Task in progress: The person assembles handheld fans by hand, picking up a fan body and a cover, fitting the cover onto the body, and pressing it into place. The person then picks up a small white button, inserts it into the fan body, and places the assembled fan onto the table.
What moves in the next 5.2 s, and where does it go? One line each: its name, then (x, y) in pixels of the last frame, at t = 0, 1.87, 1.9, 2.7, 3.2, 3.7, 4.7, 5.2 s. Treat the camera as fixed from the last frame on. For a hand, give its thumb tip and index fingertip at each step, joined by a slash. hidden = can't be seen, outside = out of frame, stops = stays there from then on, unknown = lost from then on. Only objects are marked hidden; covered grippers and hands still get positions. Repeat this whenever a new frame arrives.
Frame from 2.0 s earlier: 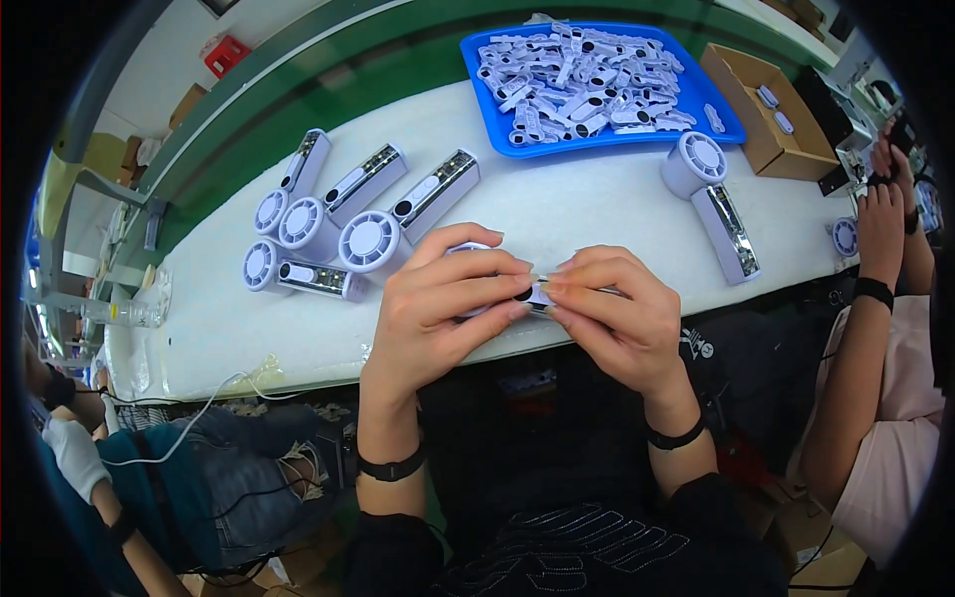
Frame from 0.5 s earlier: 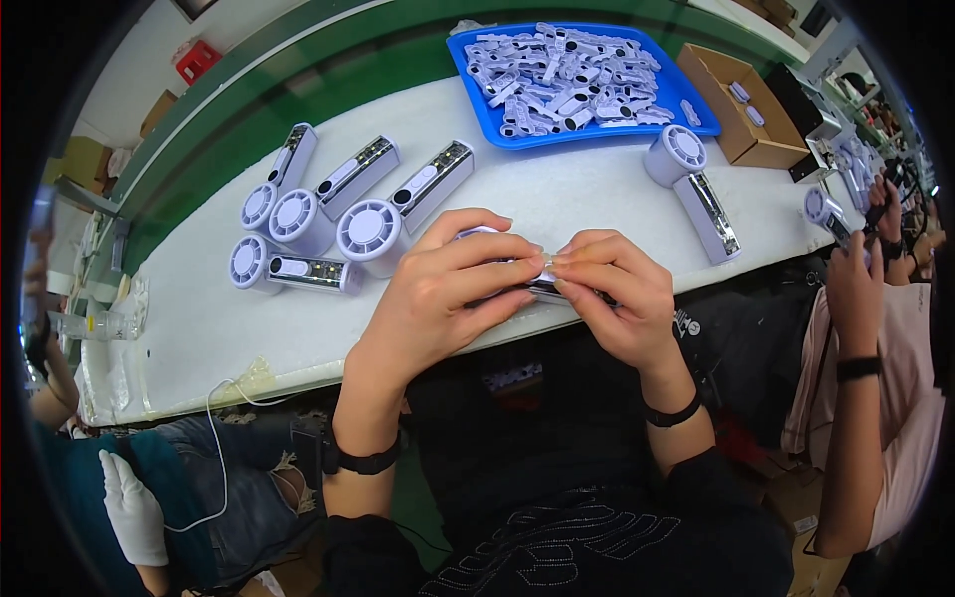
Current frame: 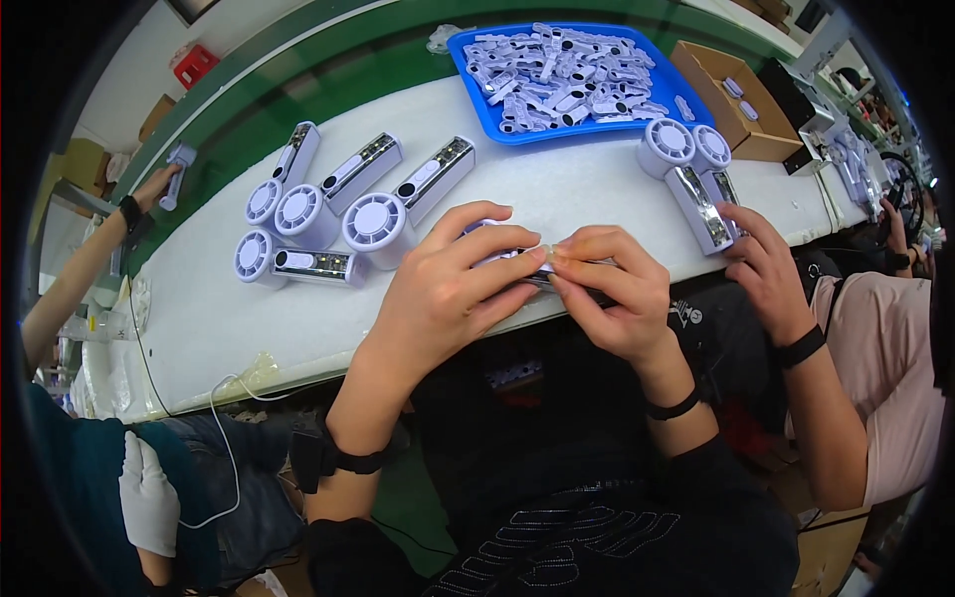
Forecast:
lavender handheld fan body: (525, 266) (545, 281) (546, 282) (549, 286) (530, 273) (458, 331) (474, 374) (474, 406)
lavender fan cover with black circle: (546, 263) (550, 263) (550, 264) (553, 271) (547, 265) (513, 365) hidden hidden
left hand: (521, 290)/(535, 257) (530, 299)/(536, 260) (531, 300)/(536, 260) (523, 313)/(536, 265) (504, 302)/(524, 248) (504, 401)/(487, 246) (527, 452)/(562, 362) (500, 463)/(549, 401)
right hand: (560, 277)/(555, 259) (563, 224)/(559, 232) (564, 225)/(561, 232) (569, 227)/(559, 226) (552, 229)/(552, 201) (517, 377)/(526, 294) (477, 481)/(482, 443) (479, 488)/(487, 442)

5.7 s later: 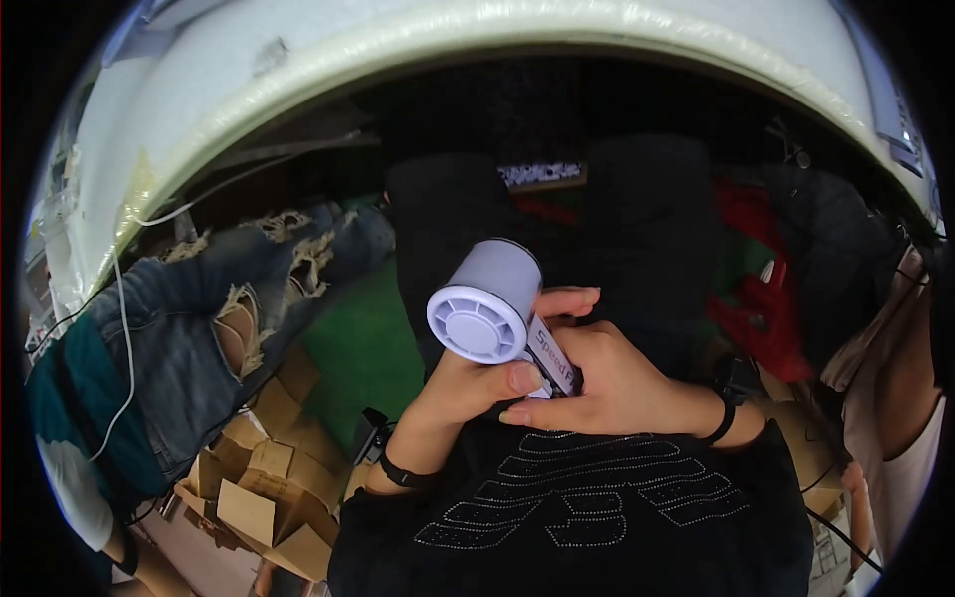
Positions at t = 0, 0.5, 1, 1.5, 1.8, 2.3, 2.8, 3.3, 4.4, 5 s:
lavender handheld fan body: (504, 319) (498, 335) (479, 345) (486, 343) (494, 347) (580, 284) (585, 267) (522, 310) (536, 269) (153, 35)
lavender fan cover with black circle: (537, 387) (534, 387) (518, 399) (521, 406) (530, 404) hidden hidden hidden hidden (149, 59)
left hand: (528, 374)/(573, 294) (516, 394)/(559, 314) (498, 421)/(537, 337) (547, 463)/(556, 314) (546, 455)/(574, 336) (603, 349)/(602, 295) (601, 329)/(601, 289) (549, 372)/(569, 333) (536, 332)/(510, 239) unknown
right hand: (508, 423)/(516, 367) (516, 428)/(529, 379) (508, 435)/(513, 377) (503, 432)/(508, 381) (523, 426)/(528, 380) (562, 373)/(558, 351) (551, 362)/(546, 320) (510, 396)/(511, 347) (514, 340)/(529, 309) unknown

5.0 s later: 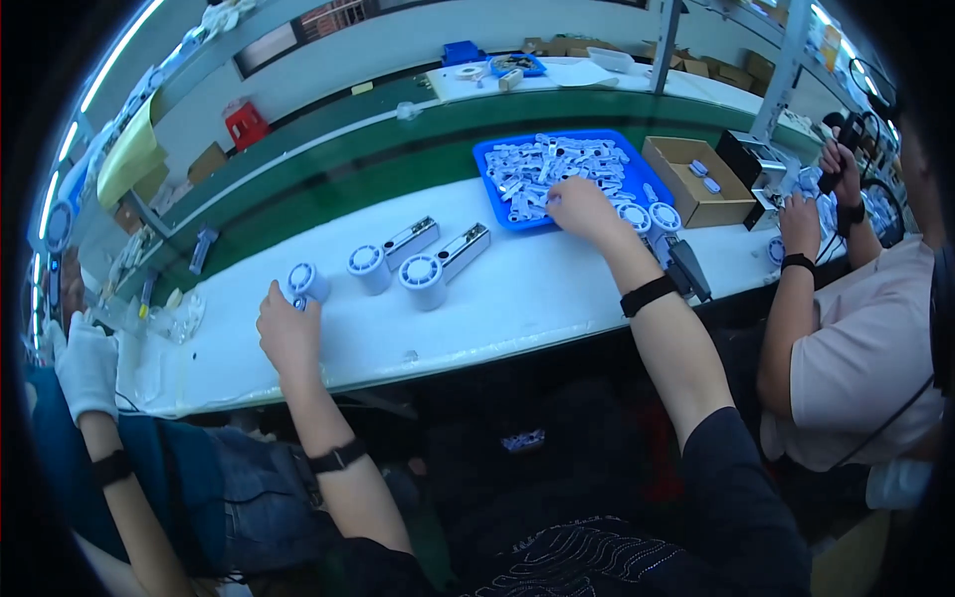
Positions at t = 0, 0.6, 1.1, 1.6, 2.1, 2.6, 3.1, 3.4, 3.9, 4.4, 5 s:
lavender handheld fan body: (303, 291) (301, 314) stops
lavender handheld fan body: (639, 227) (639, 227) (627, 253) (554, 301) (493, 325) (501, 318) (503, 321) (514, 322) (515, 320) (510, 319) (519, 319)
lavender fan cover with black circle: hidden hidden (700, 286) (632, 287) (526, 320) (522, 315) (520, 317) (526, 317) stops
left hand: (309, 295)/(278, 286) (516, 219)/(513, 204) (601, 252)/(629, 210) (520, 321)/(519, 266) (490, 343)/(467, 295) (508, 338)/(486, 291) (509, 325)/(514, 304) (510, 328)/(512, 312) (510, 341)/(518, 316) (514, 343)/(522, 314) (516, 338)/(517, 306)
right hand: (546, 198)/(551, 184) (562, 198)/(570, 191) (686, 298)/(701, 263) (614, 298)/(622, 268) (537, 333)/(535, 317) (539, 325)/(532, 311) (541, 321)/(530, 306) (544, 328)/(534, 313) (545, 330)/(533, 316) (545, 332)/(537, 313) (534, 339)/(533, 311)

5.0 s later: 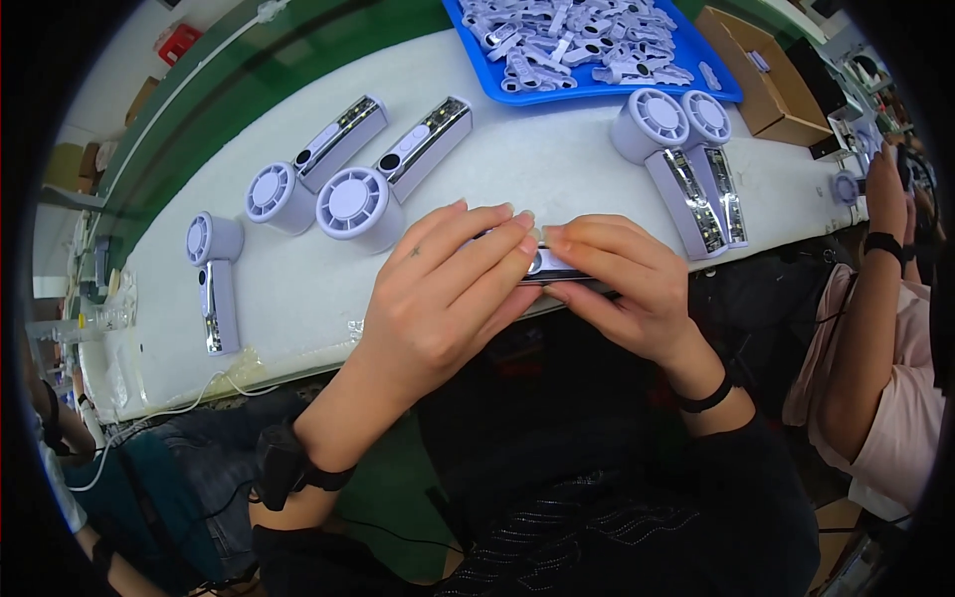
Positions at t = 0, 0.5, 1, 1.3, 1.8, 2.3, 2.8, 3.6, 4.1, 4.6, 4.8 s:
lavender fan cover with black circle: (548, 261) (525, 249) (536, 250) (528, 251) (533, 255) (527, 248) (542, 253) (545, 261) (541, 269) (540, 266) (534, 263)
left hand: (522, 283)/(526, 240) (517, 276)/(516, 229) (519, 279)/(523, 240) (516, 280)/(509, 245) (513, 280)/(514, 249) (519, 273)/(510, 199) (521, 278)/(534, 209) (513, 274)/(525, 251) (510, 281)/(529, 262) (508, 279)/(528, 253) (507, 280)/(525, 252)
right hand: (551, 285)/(552, 245) (551, 267)/(548, 243) (560, 263)/(554, 244) (562, 266)/(553, 245) (546, 286)/(544, 244) (556, 258)/(544, 229) (570, 258)/(559, 233) (579, 276)/(565, 256) (577, 288)/(564, 269) (575, 285)/(559, 263) (568, 290)/(551, 264)

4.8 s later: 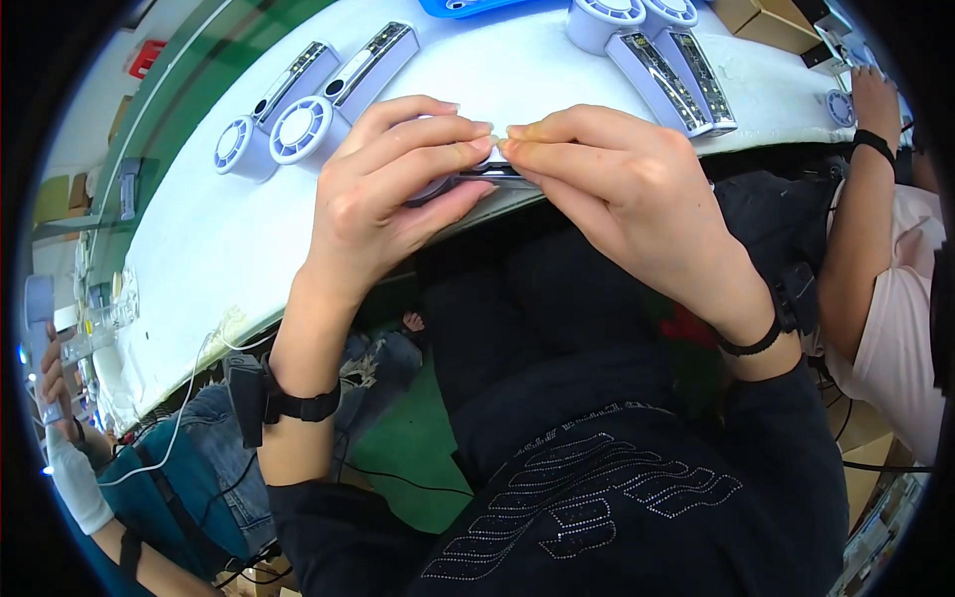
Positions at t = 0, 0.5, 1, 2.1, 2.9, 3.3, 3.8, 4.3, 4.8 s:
lavender handheld fan body: (482, 169) (476, 170) (468, 162) (485, 168) (462, 173) (455, 157) (459, 155) hidden hidden
lavender fan cover with black circle: (495, 154) (505, 155) (487, 145) (502, 155) (476, 169) (475, 156) (476, 152) hidden hidden
left hand: (474, 181)/(483, 143) (482, 182)/(480, 125) (479, 180)/(473, 109) (471, 173)/(480, 146) (441, 172)/(446, 162) (437, 162)/(449, 145) (445, 162)/(456, 143) (458, 177)/(461, 133) (464, 169)/(459, 121)
right hand: (536, 178)/(511, 150) (540, 178)/(531, 136) (534, 161)/(519, 136) (542, 171)/(531, 146) (515, 191)/(513, 179) (495, 188)/(490, 148) (491, 188)/(491, 145) (479, 184)/(481, 148) (472, 160)/(486, 150)

